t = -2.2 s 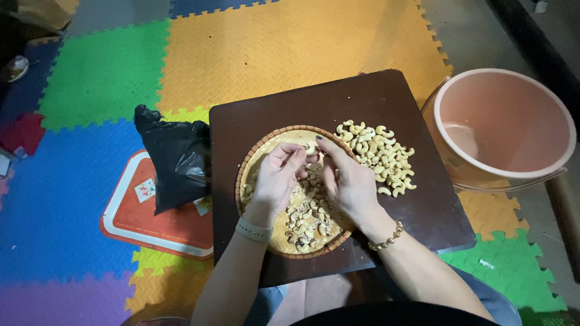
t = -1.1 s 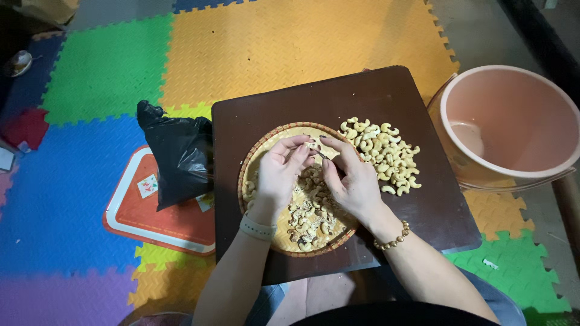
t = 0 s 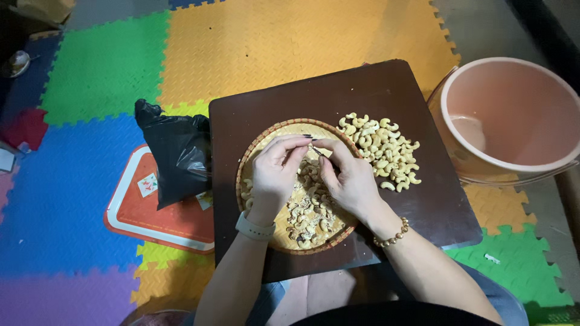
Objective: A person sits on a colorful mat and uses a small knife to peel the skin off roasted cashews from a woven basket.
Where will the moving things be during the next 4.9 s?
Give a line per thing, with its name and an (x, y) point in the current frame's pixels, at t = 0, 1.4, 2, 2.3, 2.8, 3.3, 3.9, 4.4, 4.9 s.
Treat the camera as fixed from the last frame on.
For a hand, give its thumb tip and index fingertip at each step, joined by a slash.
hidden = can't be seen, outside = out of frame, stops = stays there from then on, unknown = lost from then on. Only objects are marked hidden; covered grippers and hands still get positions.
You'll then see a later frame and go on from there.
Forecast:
small peeling knife: (322, 155) (320, 155) (320, 154) (325, 153) (326, 148) (329, 152) (379, 126) (343, 140) (335, 145)
pale cashew: (310, 145) (310, 146) (309, 144) (304, 141) (298, 139) (316, 149) (354, 123) (384, 102) (384, 102)
left hand: (305, 147)/(310, 142) (305, 147)/(310, 143) (305, 147)/(307, 141) (303, 144)/(302, 135) (300, 146)/(296, 135) (307, 154)/(302, 142) (280, 142)/(279, 137) (300, 163)/(296, 156) (295, 173)/(295, 170)
right hand: (323, 160)/(315, 145) (323, 161)/(314, 145) (325, 161)/(314, 149) (326, 157)/(316, 144) (323, 154)/(312, 142) (314, 156)/(310, 131) (368, 134)/(375, 125) (346, 139)/(329, 133) (342, 148)/(329, 123)

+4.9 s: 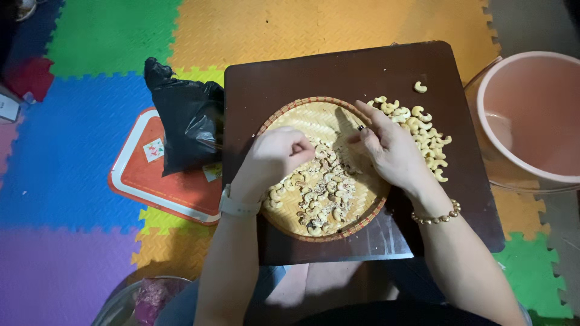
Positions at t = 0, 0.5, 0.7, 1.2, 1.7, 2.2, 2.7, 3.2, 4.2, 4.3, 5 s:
small peeling knife: (361, 129) (358, 131) (360, 129) (354, 130) (354, 128) (338, 135) (334, 139) (336, 137) (353, 132) (349, 137) (356, 132)
pale cashew: hidden hidden hidden (300, 166) (328, 144) (320, 127) (323, 128) (325, 127) (332, 132) (336, 137) hidden
left hand: (313, 155)/(312, 152) (311, 159)/(311, 158) (308, 161)/(305, 155) (299, 177)/(297, 166) (329, 138)/(328, 132) (326, 133)/(321, 111) (323, 133)/(315, 130) (323, 133)/(319, 129) (323, 131)/(325, 137) (328, 134)/(330, 142) (299, 141)/(296, 146)
right hand: (368, 134)/(357, 103) (363, 136)/(352, 104) (365, 134)/(354, 100) (357, 136)/(347, 103) (362, 129)/(347, 102) (348, 138)/(333, 118) (343, 146)/(332, 126) (346, 143)/(332, 124) (356, 135)/(349, 100) (351, 137)/(346, 97) (407, 122)/(420, 86)

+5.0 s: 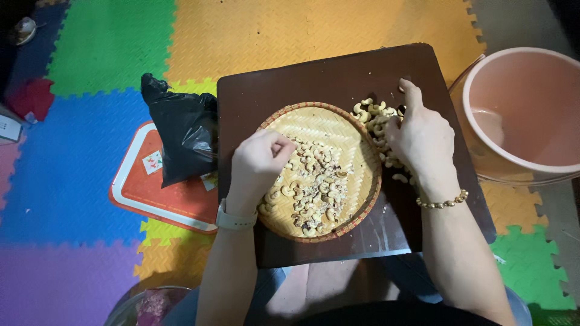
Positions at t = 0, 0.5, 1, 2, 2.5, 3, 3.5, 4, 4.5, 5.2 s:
small peeling knife: (344, 134) (349, 130) (324, 143) (319, 144) (317, 143) (319, 140) (323, 140) (323, 137) (324, 137) (324, 142)
cashew with brown skin patches: hidden (301, 156) (309, 133) (310, 132) (309, 131) (309, 128) (310, 131) (310, 130) (308, 128) (317, 132)
left hand: (291, 146)/(289, 150) (303, 162)/(300, 156) (304, 134)/(302, 128) (303, 131)/(304, 132) (302, 131)/(303, 131) (302, 130)/(303, 126) (303, 131)/(304, 125) (302, 132)/(304, 126) (299, 131)/(304, 119) (309, 137)/(308, 117)
right hand: (394, 122)/(404, 88) (357, 132)/(337, 105) (333, 145)/(318, 123) (327, 149)/(310, 125) (329, 148)/(314, 128) (328, 146)/(314, 128) (330, 144)/(317, 135) (330, 141)/(317, 132) (331, 143)/(319, 122) (327, 147)/(319, 118)

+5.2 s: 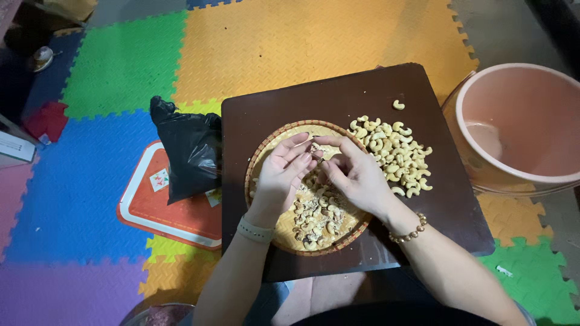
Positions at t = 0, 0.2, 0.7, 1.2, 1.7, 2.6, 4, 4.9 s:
right hand: (324, 164)/(315, 138) (324, 165)/(315, 139) (325, 163)/(317, 145) (327, 162)/(317, 145) (326, 164)/(317, 144) (328, 168)/(316, 150) (326, 164)/(318, 148) (331, 158)/(320, 143)

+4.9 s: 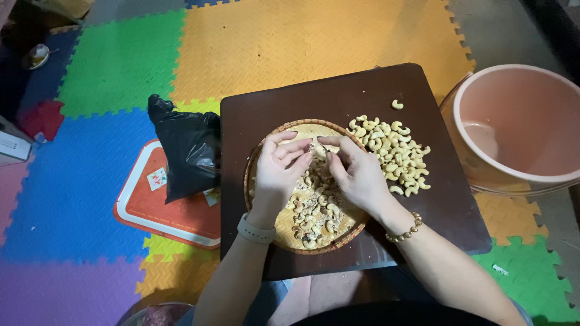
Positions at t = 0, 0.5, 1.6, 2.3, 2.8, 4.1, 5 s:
small peeling knife: (326, 151) (317, 160) (320, 161) (319, 157) stops
left hand: (312, 156)/(294, 135) (310, 158)/(293, 126) (309, 159)/(290, 123) (305, 154)/(289, 124) (300, 149)/(299, 139) (311, 157)/(305, 137) (311, 157)/(306, 137)
right hand: (331, 156)/(319, 142) (323, 166)/(315, 145) (322, 168)/(314, 152) (325, 162)/(315, 147) stops

